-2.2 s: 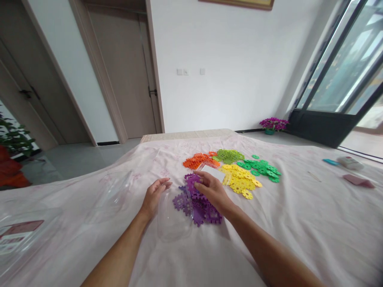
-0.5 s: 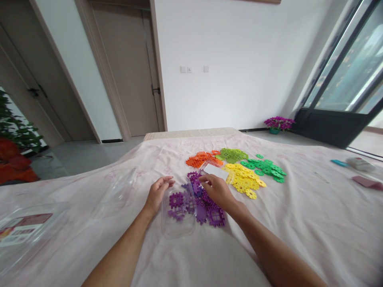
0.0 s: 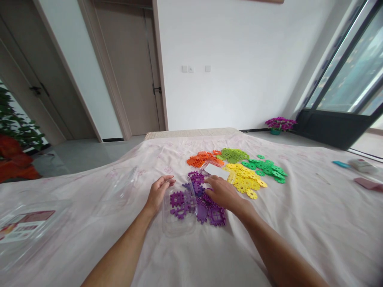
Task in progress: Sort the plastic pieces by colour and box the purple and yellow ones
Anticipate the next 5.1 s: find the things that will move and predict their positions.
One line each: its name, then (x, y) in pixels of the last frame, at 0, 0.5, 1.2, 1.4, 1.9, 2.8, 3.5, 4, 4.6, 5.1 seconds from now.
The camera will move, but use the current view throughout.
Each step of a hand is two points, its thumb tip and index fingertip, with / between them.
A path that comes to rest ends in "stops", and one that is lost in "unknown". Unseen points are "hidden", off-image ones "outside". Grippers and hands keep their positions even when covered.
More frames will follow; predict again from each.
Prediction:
purple plastic piece: (206, 198) (206, 196) (187, 194) (178, 204) (178, 204) (178, 204) hidden hidden hidden hidden
purple plastic piece: hidden hidden hidden hidden (210, 196) (202, 183) (178, 204) (178, 202) hidden hidden
right hand: (207, 190)/(203, 184) (213, 195)/(211, 192) (192, 187)/(188, 185) (197, 185)/(192, 180) (213, 195)/(211, 191) (208, 181)/(203, 180) (200, 192)/(195, 193) (209, 183)/(204, 181) (209, 186)/(207, 187) (209, 195)/(202, 196)

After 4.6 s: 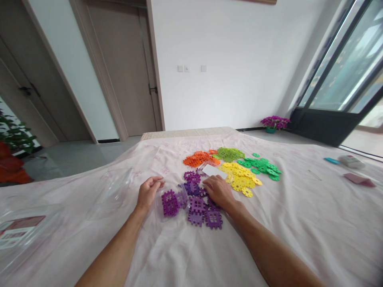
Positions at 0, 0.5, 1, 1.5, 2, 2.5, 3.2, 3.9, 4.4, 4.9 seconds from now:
right hand: (205, 185)/(203, 186) (205, 194)/(198, 195) (205, 192)/(198, 194) (205, 192)/(198, 194) (201, 191)/(200, 196) stops

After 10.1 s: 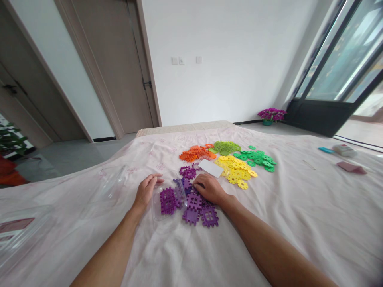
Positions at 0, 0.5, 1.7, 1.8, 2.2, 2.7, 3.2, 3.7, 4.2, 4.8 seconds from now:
right hand: (196, 185)/(195, 189) (196, 184)/(195, 189) (196, 185)/(195, 189) (196, 185)/(195, 189) (194, 186)/(192, 189) (188, 193)/(184, 193) (186, 195)/(181, 188) (187, 193)/(182, 183) (189, 190)/(185, 186) (190, 190)/(184, 186)

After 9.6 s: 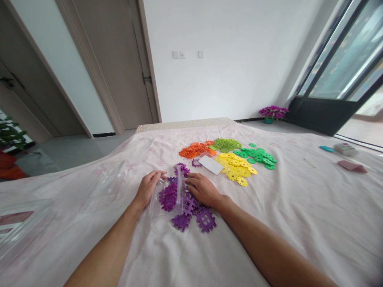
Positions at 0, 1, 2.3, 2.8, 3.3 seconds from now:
clear plastic box: (167, 195) (159, 190) (164, 193) (171, 187) (181, 209)
purple plastic piece: hidden (184, 205) (183, 204) (193, 187) (200, 167)
left hand: (162, 173)/(166, 173) (153, 169)/(156, 172) (151, 169)/(153, 168) (153, 172)/(153, 171) (165, 177)/(169, 175)
right hand: (189, 186)/(183, 183) (189, 186)/(184, 183) (185, 211)/(181, 196) (192, 180)/(192, 178) (202, 162)/(201, 158)

